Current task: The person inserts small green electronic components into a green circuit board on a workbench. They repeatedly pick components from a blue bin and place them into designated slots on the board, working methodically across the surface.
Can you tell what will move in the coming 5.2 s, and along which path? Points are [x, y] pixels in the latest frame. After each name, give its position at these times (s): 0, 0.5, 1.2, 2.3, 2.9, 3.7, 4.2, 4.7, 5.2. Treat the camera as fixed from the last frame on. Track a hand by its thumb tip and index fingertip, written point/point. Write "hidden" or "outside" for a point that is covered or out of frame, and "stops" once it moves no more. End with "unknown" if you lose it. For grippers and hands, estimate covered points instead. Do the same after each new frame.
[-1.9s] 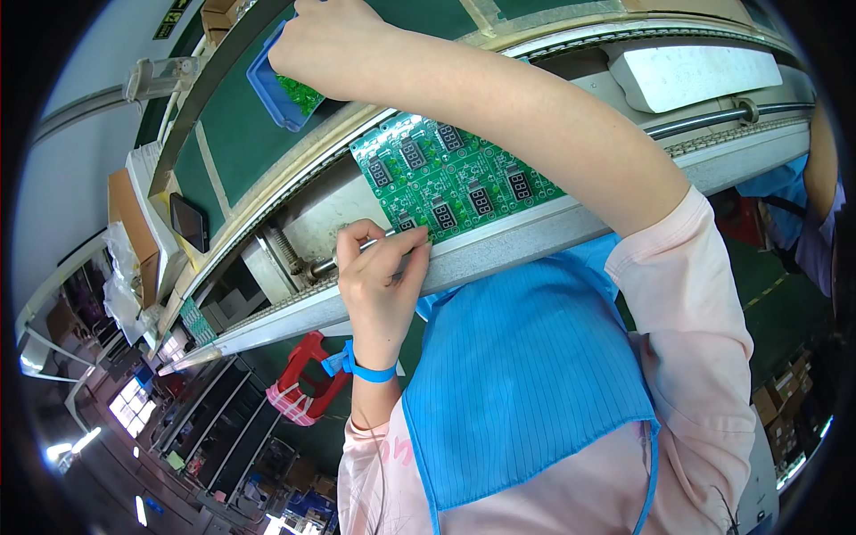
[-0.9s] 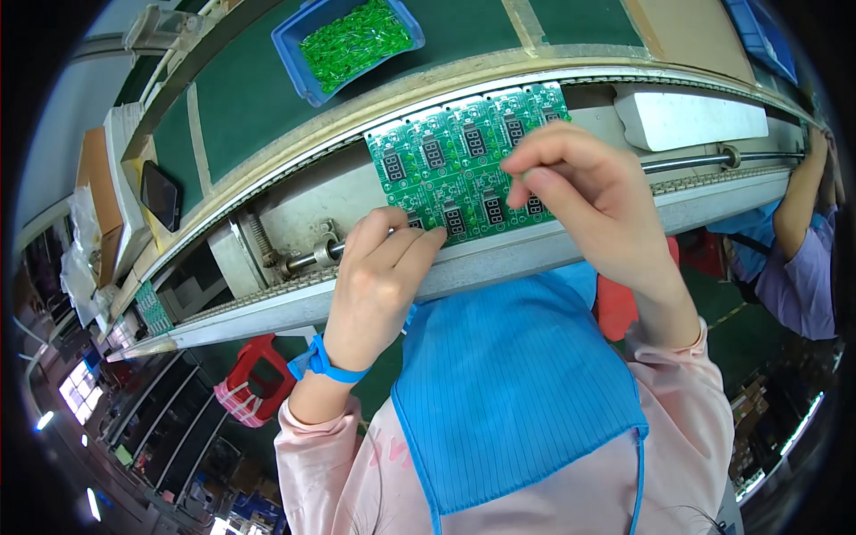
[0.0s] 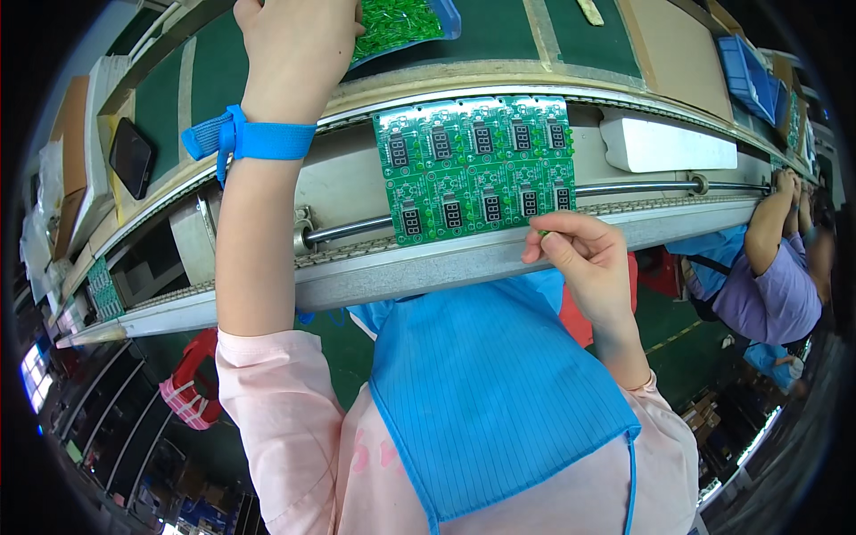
small green LED: [542, 234] [554, 241] [544, 247] [510, 215] [509, 214] [511, 214] hidden hidden hidden
small green LED: hidden hidden [389, 60] [457, 229] [447, 237] [453, 235] [445, 248] [453, 239] [453, 235]
left hand: [350, 30]/[343, 25] [347, 31]/[341, 25] [366, 77]/[378, 42] [442, 237]/[448, 227] [432, 242]/[438, 233] [439, 244]/[446, 233] [432, 256]/[431, 235] [440, 244]/[442, 234] [441, 236]/[447, 232]
right hand: [545, 239]/[531, 227] [555, 242]/[552, 232] [549, 252]/[555, 244] [524, 220]/[530, 207] [522, 219]/[528, 206] [522, 220]/[532, 210] [521, 215]/[525, 193] [384, 10]/[384, 6] [345, 15]/[344, 8]

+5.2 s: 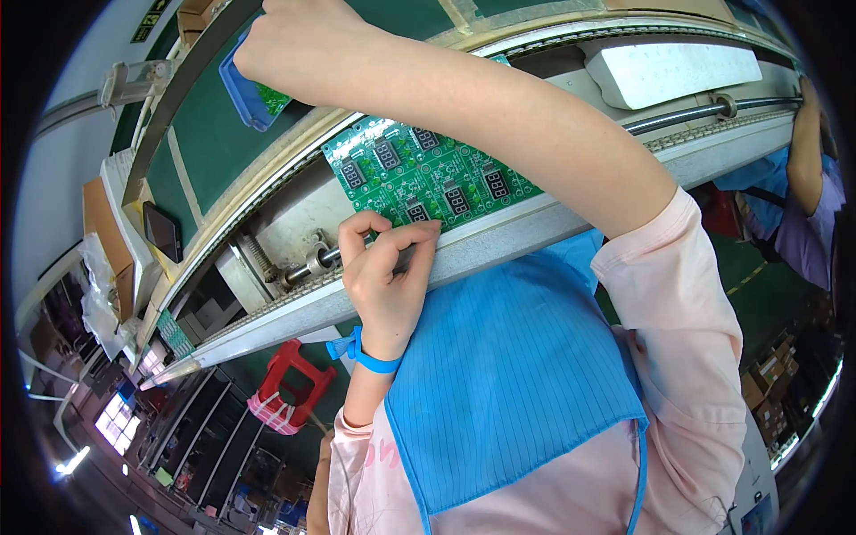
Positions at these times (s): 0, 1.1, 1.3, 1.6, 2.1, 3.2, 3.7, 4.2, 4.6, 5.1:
green circuit board panel: [433, 169] [433, 169] [433, 169] [433, 169] [414, 170] [391, 178] stops
small green LED: hidden [503, 204] [512, 201] [514, 204] [511, 209] [447, 220] [448, 218] [448, 218] [446, 220] hidden
left hand: [430, 233]/[428, 230] [435, 239]/[443, 220] [438, 231]/[443, 212] [400, 224]/[402, 188] [379, 226]/[386, 180] [273, 60]/[275, 59] [280, 54]/[281, 54] [278, 47]/[283, 47] [280, 43]/[284, 45] [264, 79]/[262, 65]
right hand: [269, 67]/[269, 60] [507, 207]/[499, 192] [517, 208]/[510, 194] [523, 206]/[513, 194] [515, 215]/[511, 204] [463, 219]/[449, 213] [464, 219]/[451, 211] [465, 219]/[451, 210] [465, 225]/[448, 212] [413, 143]/[401, 123]

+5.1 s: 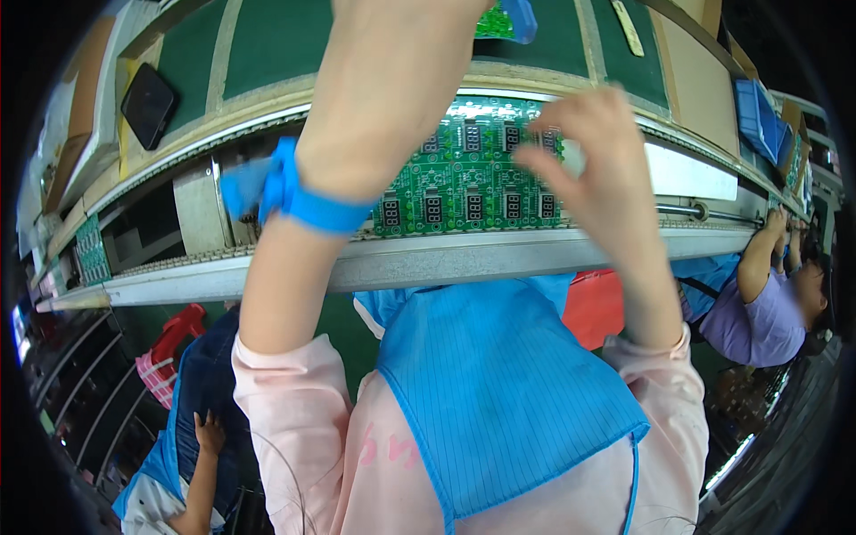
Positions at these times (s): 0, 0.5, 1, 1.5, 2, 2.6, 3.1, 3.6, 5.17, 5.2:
left hand: [476, 4]/outside [493, 200]/[502, 189] [490, 204]/[503, 195] [493, 211]/[508, 196] [487, 209]/[505, 194] [486, 212]/[507, 203] [474, 211]/[499, 162] [475, 210]/[500, 161] [487, 210]/[508, 187] [487, 209]/[508, 188]
right hand: [529, 144]/[536, 123] [464, 3]/[464, 3] outside [591, 190]/[581, 179] [588, 189]/[574, 175] [591, 189]/[576, 177] [588, 193]/[578, 184] unknown

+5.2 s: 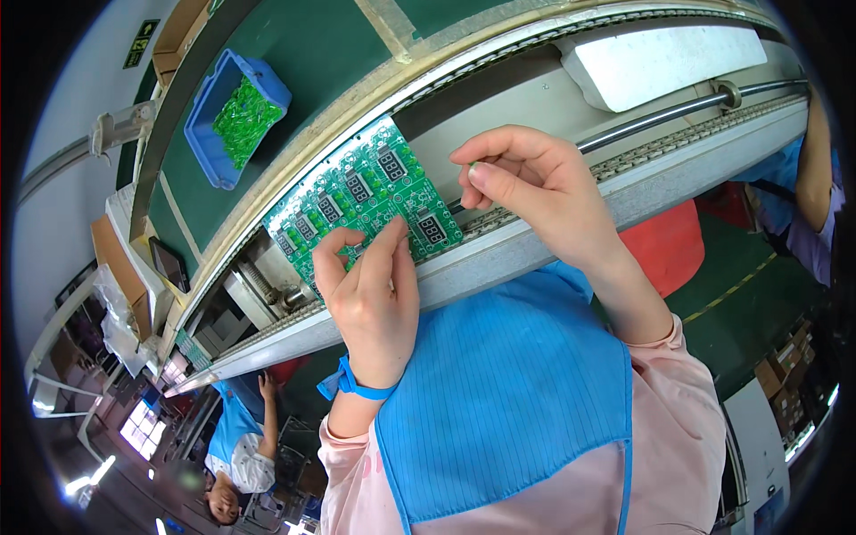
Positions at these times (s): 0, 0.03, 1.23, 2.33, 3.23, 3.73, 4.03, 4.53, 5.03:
small green LED: [472, 166] [473, 167] [465, 170] [484, 197] [489, 195] [481, 194] [481, 194] [463, 203] [467, 206]
small green LED: hidden hidden hidden hidden [281, 173] [409, 236] [408, 241] [411, 248] [413, 253]
left hand: [398, 247]/[400, 221] [398, 246]/[400, 222] [393, 248]/[391, 214] [224, 127]/[214, 110] [281, 185]/[266, 174] [407, 258]/[396, 239] [403, 261]/[396, 242] [403, 266]/[398, 251] [408, 271]/[400, 254]
right hand: [473, 174]/[449, 161] [474, 176]/[449, 161] [469, 178]/[443, 165] [498, 203]/[472, 186] [491, 198]/[486, 191] [485, 194]/[493, 194] [484, 195]/[497, 197] [466, 202]/[487, 200] [472, 204]/[483, 200]

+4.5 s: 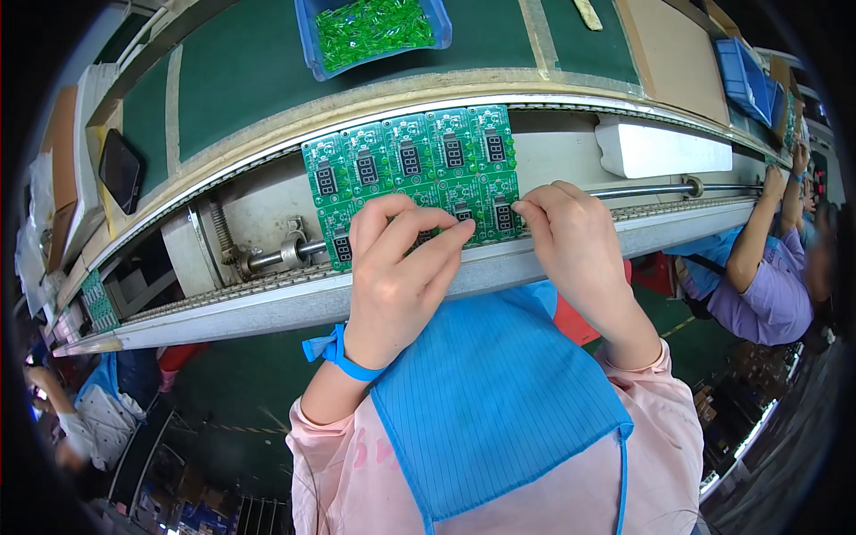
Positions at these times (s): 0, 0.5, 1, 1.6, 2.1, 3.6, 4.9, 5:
small green LED: [514, 206] [515, 210] [521, 210] [518, 214] [577, 191] [554, 222] stops
right hand: [521, 205]/[534, 210] [523, 209]/[530, 209] [528, 216]/[527, 208] [528, 220]/[527, 198] [571, 189]/[553, 164] [556, 217]/[549, 218] [556, 227]/[550, 223] [556, 227]/[551, 223]

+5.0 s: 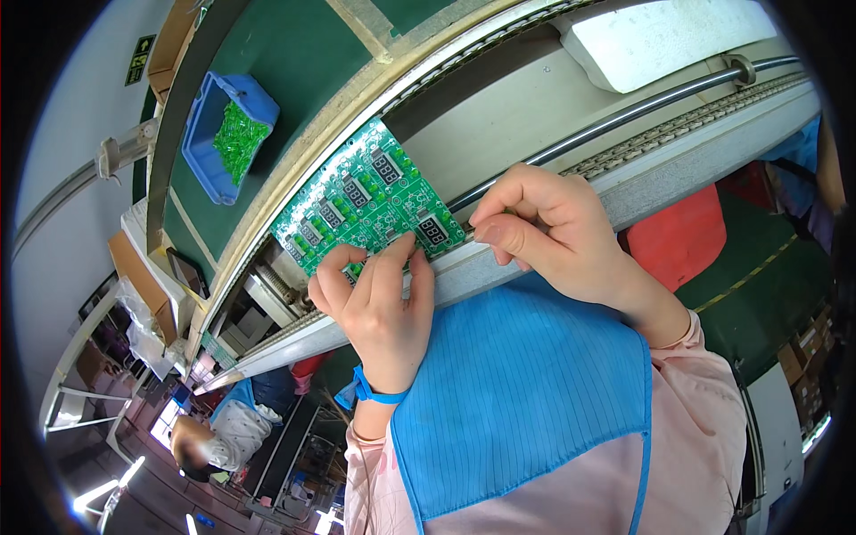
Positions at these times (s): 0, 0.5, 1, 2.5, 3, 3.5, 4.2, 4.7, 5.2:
small green LED: [472, 233] [503, 191] [494, 207] [488, 208] [485, 210] [468, 215] hidden hidden hidden
small green LED: hidden hidden hidden [292, 218] [362, 255] [375, 233] [382, 245] [369, 234] [369, 248]
left hand: [413, 259]/[407, 239] [408, 257]/[397, 235] [234, 145]/[227, 130] [287, 226]/[273, 224] [354, 259]/[344, 256] [386, 257]/[369, 242] [384, 254]/[374, 245] [363, 244]/[360, 235] [360, 255]/[357, 247]
right hand: [480, 230]/[477, 225] [500, 197]/[478, 202] [502, 212]/[482, 202] [499, 205]/[493, 185] [499, 208]/[487, 184] [490, 213]/[466, 198] [490, 213]/[469, 194] [329, 122]/[307, 118] [279, 137]/[279, 128]

